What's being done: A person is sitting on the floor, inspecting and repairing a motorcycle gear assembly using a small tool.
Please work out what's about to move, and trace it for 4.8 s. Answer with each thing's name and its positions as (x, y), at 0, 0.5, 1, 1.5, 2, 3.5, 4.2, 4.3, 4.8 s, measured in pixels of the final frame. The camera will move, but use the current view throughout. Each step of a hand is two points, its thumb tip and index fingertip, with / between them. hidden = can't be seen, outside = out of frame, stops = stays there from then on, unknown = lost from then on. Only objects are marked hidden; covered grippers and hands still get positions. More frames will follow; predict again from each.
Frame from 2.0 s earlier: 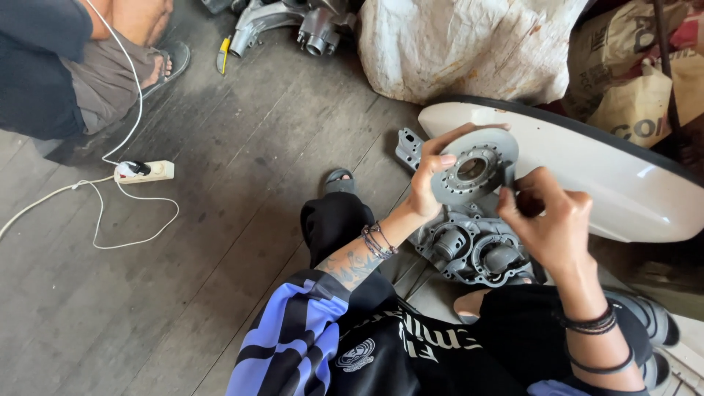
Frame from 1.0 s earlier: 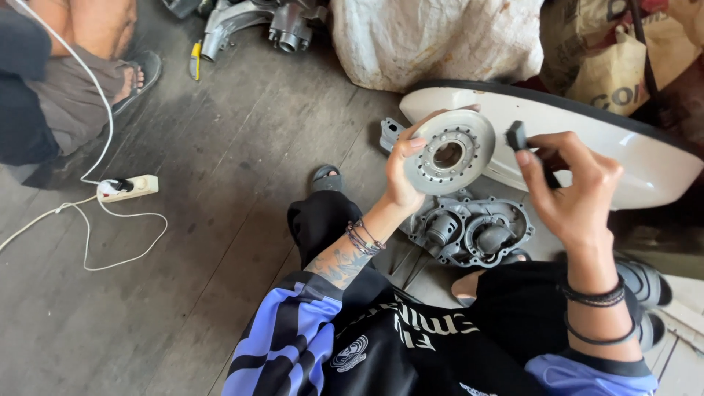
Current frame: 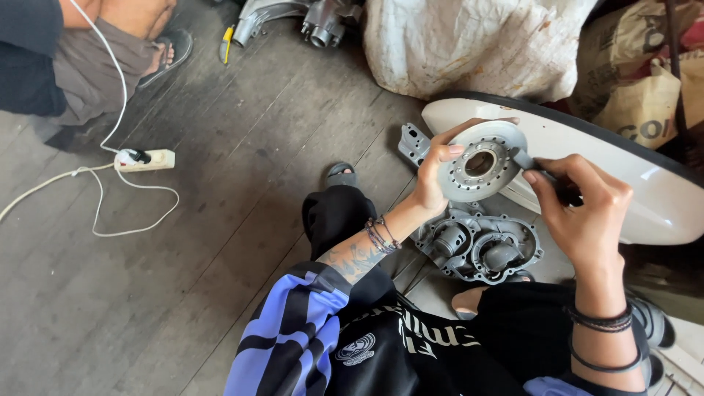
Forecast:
round metal plate with gear hub: (481, 162) (482, 160) (481, 163) (483, 163) (488, 171) (496, 176) (503, 172) (499, 172) (493, 172)
dark gray wire brush: (564, 189) (569, 184) (572, 185) (577, 182) (604, 168) (625, 168) (607, 166) (582, 166) (591, 158)
left hand: (461, 149)/(509, 126) (463, 147)/(494, 123) (467, 151)/(509, 123) (468, 150)/(516, 125) (477, 156)/(508, 140) (479, 163)/(533, 148) (496, 160)/(535, 152) (492, 157)/(529, 150) (490, 155)/(524, 154)
right hand: (527, 170)/(543, 176) (535, 168)/(550, 168) (536, 169)/(552, 168) (530, 174)/(545, 174) (545, 174)/(567, 168) (524, 189)/(570, 166) (503, 184)/(550, 163) (478, 193)/(520, 170) (492, 187)/(535, 157)

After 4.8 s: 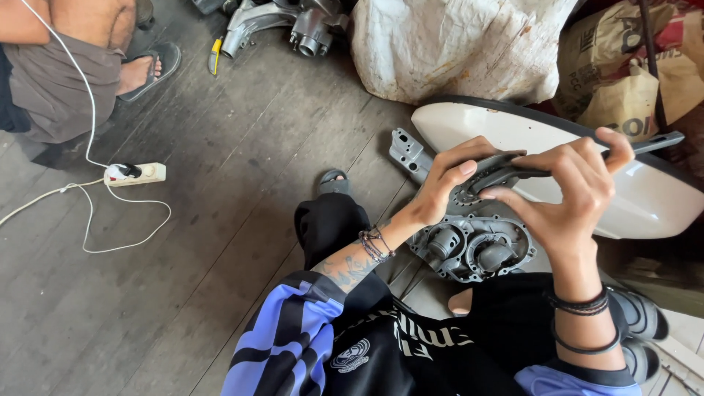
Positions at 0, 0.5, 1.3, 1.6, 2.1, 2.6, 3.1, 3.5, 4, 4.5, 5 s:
dark gray wire brush: (572, 162) (560, 171) (577, 164) (572, 165) (574, 170) (558, 170) (577, 165) (566, 168) (553, 171) (556, 170) (567, 167)
right hand: (478, 193)/(520, 162) (463, 206)/(500, 179) (483, 193)/(529, 166) (487, 194)/(529, 170) (493, 184)/(532, 165) (465, 191)/(512, 170) (486, 182)/(534, 160) (475, 191)/(524, 162) (464, 199)/(506, 169) (473, 190)/(516, 166) (485, 180)/(528, 164)

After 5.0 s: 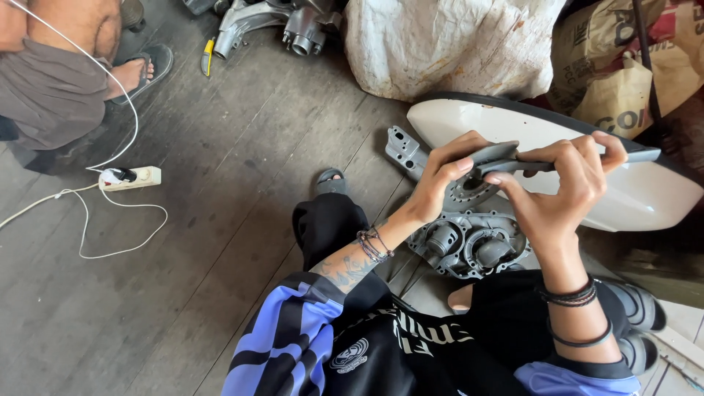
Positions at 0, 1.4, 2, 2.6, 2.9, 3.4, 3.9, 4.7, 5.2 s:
round metal plate with gear hub: (474, 175) (475, 177) (470, 171) (470, 168) (466, 165) (434, 138) (451, 148) (473, 155) (471, 156)
dark gray wire brush: (563, 162) (591, 157) (530, 173) (526, 173) (528, 175) (495, 200) (493, 194) (485, 194) (474, 195)
left hand: (471, 159)/(499, 159) (466, 160)/(501, 154) (458, 154)/(487, 147) (461, 149)/(498, 145) (454, 147)/(494, 138) (411, 117)/(433, 111) (418, 119)/(438, 117) (450, 142)/(493, 123) (450, 148)/(491, 126)
right hand: (481, 177)/(524, 160) (526, 158)/(564, 150) (504, 156)/(524, 155) (501, 157)/(516, 156) (505, 155)/(519, 159) (466, 186)/(476, 185) (462, 183)/(475, 182) (463, 178)/(476, 180) (457, 184)/(467, 189)

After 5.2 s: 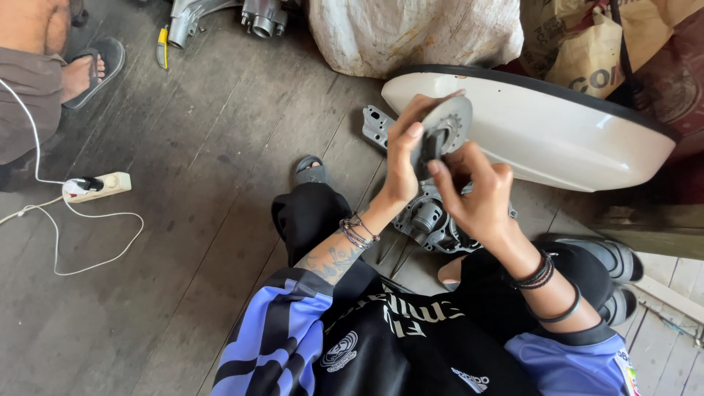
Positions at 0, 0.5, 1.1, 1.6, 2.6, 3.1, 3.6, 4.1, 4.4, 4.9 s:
round metal plate with gear hub: (442, 132) (432, 132) (434, 131) (433, 133) (451, 144) (451, 146) (447, 143) (457, 139) (428, 127) (444, 137)
dark gray wire brush: (451, 172) (442, 181) (474, 161) (489, 148) (480, 164) (485, 197) (493, 168) (504, 171) (548, 148) (512, 144)
left hand: (419, 125)/(461, 97) (406, 117)/(449, 85) (424, 127)/(455, 90) (419, 123)/(451, 89) (470, 148)/(479, 110) (473, 165)/(478, 103) (471, 154)/(468, 106) (475, 144)/(474, 109) (408, 101)/(430, 91) (412, 101)/(434, 102)
right hand: (433, 162)/(443, 166) (424, 175)/(437, 179) (450, 148)/(464, 151) (461, 138)/(471, 134) (461, 150)/(467, 162) (466, 147)/(453, 171) (467, 147)/(468, 151) (482, 147)/(481, 159) (532, 127)/(537, 126) (475, 147)/(483, 151)

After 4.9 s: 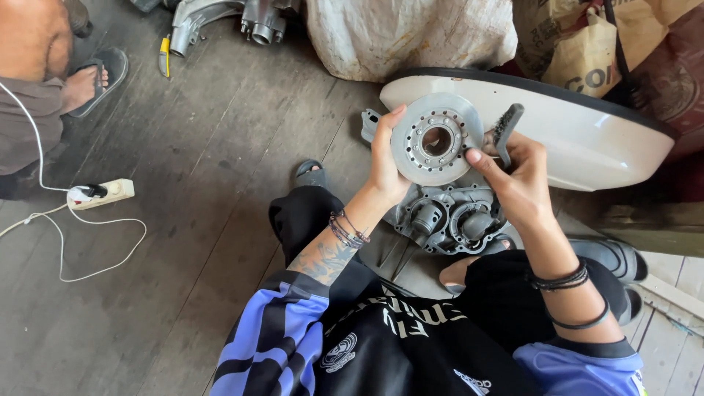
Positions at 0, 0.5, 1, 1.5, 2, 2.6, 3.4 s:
round metal plate with gear hub: (437, 140) (441, 129) (416, 118) (424, 129) (422, 130) (446, 146) (448, 148)
dark gray wire brush: (504, 145) (523, 176) (510, 160) (497, 148) (483, 159) (535, 132) (519, 138)
left hand: (403, 105)/(426, 105) (395, 98)/(474, 101) (389, 100)/(440, 75) (385, 109)/(438, 84) (395, 106)/(444, 84) (433, 124)/(474, 114) (438, 133)/(475, 126)
right hand: (468, 149)/(476, 153) (459, 157)/(459, 160) (490, 154)/(514, 130) (482, 134)/(486, 118) (469, 144)/(469, 139) (493, 121)/(509, 120) (474, 139)/(492, 128)

